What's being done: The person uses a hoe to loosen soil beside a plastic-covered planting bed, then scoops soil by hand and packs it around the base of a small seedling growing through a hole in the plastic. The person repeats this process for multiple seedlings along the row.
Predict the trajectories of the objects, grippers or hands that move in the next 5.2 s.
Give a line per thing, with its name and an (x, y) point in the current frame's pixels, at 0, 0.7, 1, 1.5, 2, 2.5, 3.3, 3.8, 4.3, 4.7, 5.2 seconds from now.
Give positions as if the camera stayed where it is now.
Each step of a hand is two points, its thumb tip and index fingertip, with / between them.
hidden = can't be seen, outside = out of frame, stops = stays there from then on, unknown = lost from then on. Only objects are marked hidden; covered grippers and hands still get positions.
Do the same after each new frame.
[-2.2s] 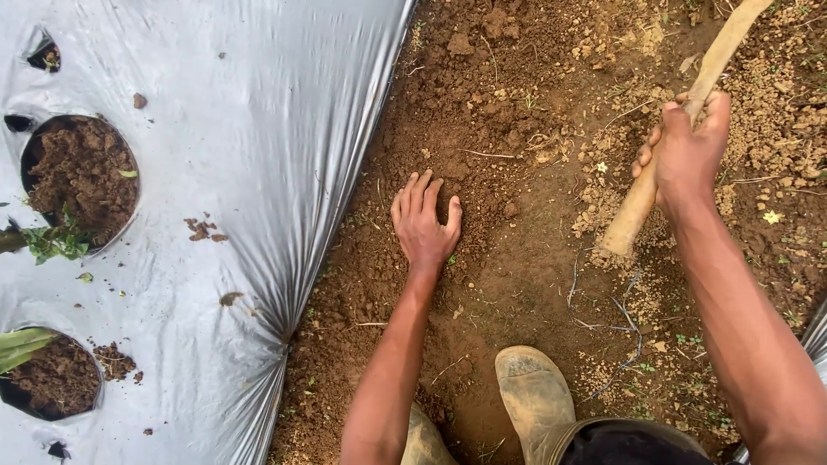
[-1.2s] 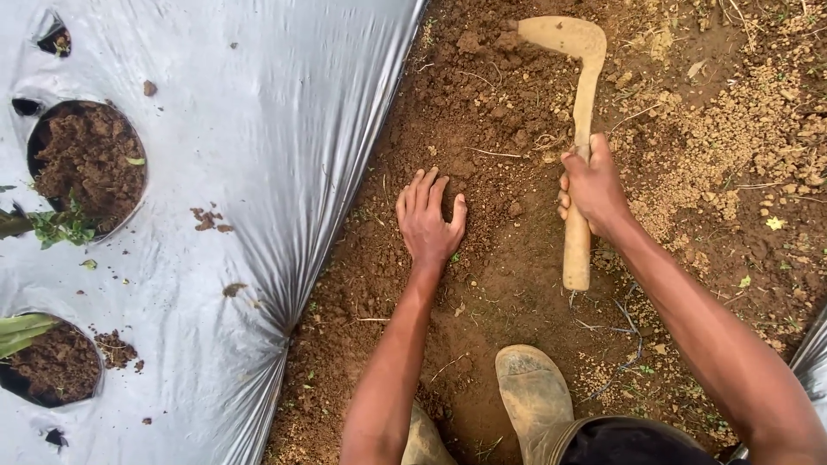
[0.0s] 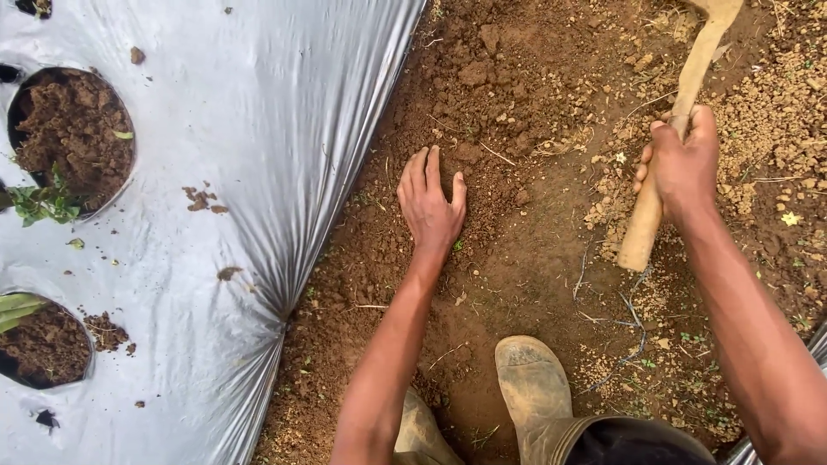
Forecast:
handful of brown soil: (498, 110) (498, 110) (498, 110) (498, 110) (498, 110) (498, 110) (498, 110) (498, 110) (448, 81) (433, 126) (415, 270)
left hand: (459, 171)/(432, 145) (485, 145)/(481, 136) (548, 175)/(544, 164) (480, 160)/(457, 138) (452, 158)/(450, 153) (526, 174)/(522, 146) (539, 214)/(505, 170) (479, 156)/(431, 120) (481, 119)/(434, 103) (452, 138)/(443, 113) (470, 180)/(460, 160)
right hand: (657, 125)/(664, 118) (551, 156)/(559, 148) (660, 129)/(661, 133) (574, 103)/(588, 68) (571, 104)/(577, 79) (577, 103)/(577, 83) (573, 93)/(582, 61) (523, 72)/(521, 40) (470, 90)/(458, 68) (464, 123)/(447, 107) (466, 165)/(449, 149)

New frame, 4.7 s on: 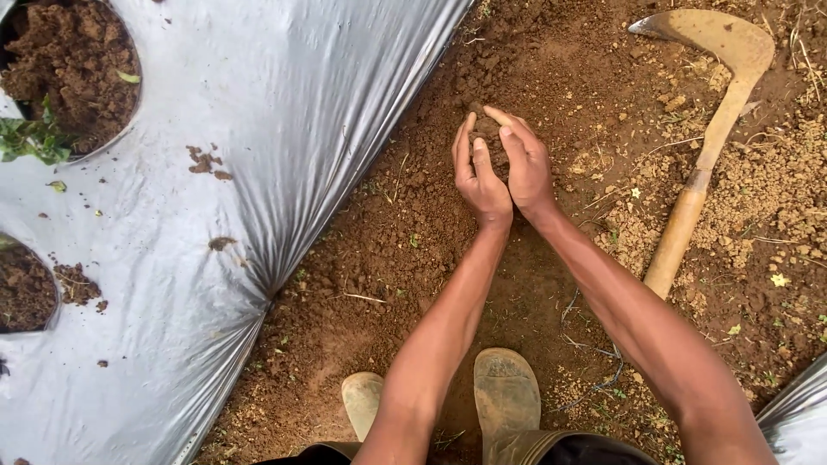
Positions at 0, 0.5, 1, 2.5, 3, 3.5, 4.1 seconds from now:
handful of brown soil: (487, 133) (505, 189) (419, 60) (87, 77) (69, 55) (74, 65) (64, 75)
left hand: (481, 141)/(475, 114) (494, 188)/(488, 166) (345, 98)/(348, 50) (120, 117)/(80, 85) (121, 184)/(45, 152) (74, 175)/(60, 176) (42, 186)/(40, 184)
right hand: (497, 129)/(481, 109) (501, 175)/(485, 155) (427, 65)/(406, 55) (68, 40)/(56, 5) (90, 161)/(44, 103) (41, 97)/(34, 34) outside/(14, 63)

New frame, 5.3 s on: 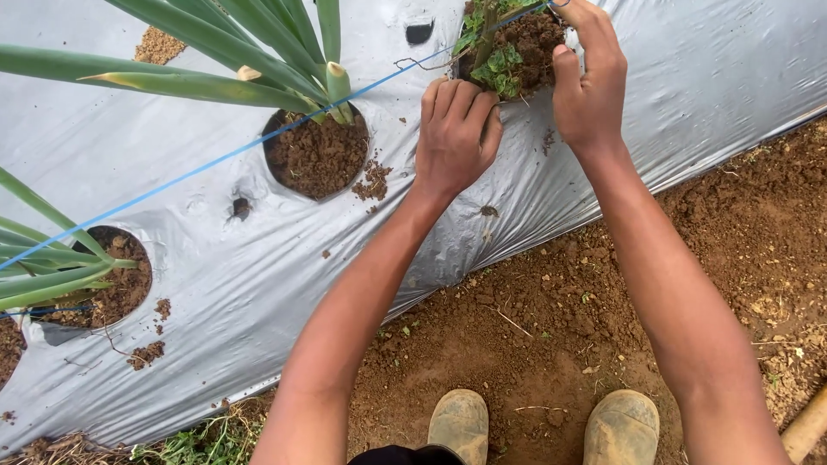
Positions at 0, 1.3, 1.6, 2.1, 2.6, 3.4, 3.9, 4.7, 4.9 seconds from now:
handful of brown soil: (532, 49) (533, 52) (538, 41) (525, 46) (521, 57) (516, 52) (516, 42) (532, 40) (532, 40)
left hand: (494, 107)/(492, 102) (496, 106)/(497, 99) (494, 108)/(496, 104) (491, 109)/(496, 104) (494, 111)/(494, 109) (496, 110)/(493, 106) (496, 110)/(496, 105) (470, 99)/(478, 52) (466, 93)/(479, 49)
right hand: (564, 47)/(550, 21) (542, 99)/(537, 32) (534, 116)/(515, 65) (547, 90)/(524, 32) (527, 16)/(544, 40) (533, 24)/(542, 48) (536, 51)/(532, 10) (524, 114)/(508, 78) (540, 99)/(521, 64)

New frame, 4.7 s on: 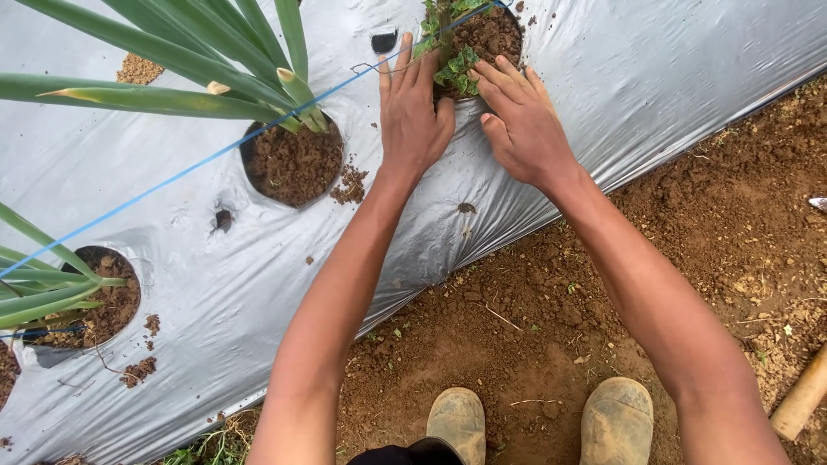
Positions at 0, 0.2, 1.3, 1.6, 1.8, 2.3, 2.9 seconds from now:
left hand: (438, 100)/(441, 55) (434, 95)/(443, 52) (441, 115)/(433, 98) (436, 112)/(431, 106) (435, 110)/(430, 105) (438, 115)/(439, 86) (464, 122)/(465, 100)
right hand: (489, 110)/(472, 78) (502, 95)/(482, 63) (479, 132)/(473, 89) (472, 133)/(456, 96) (473, 135)/(453, 83) (499, 110)/(478, 68) (501, 127)/(498, 70)

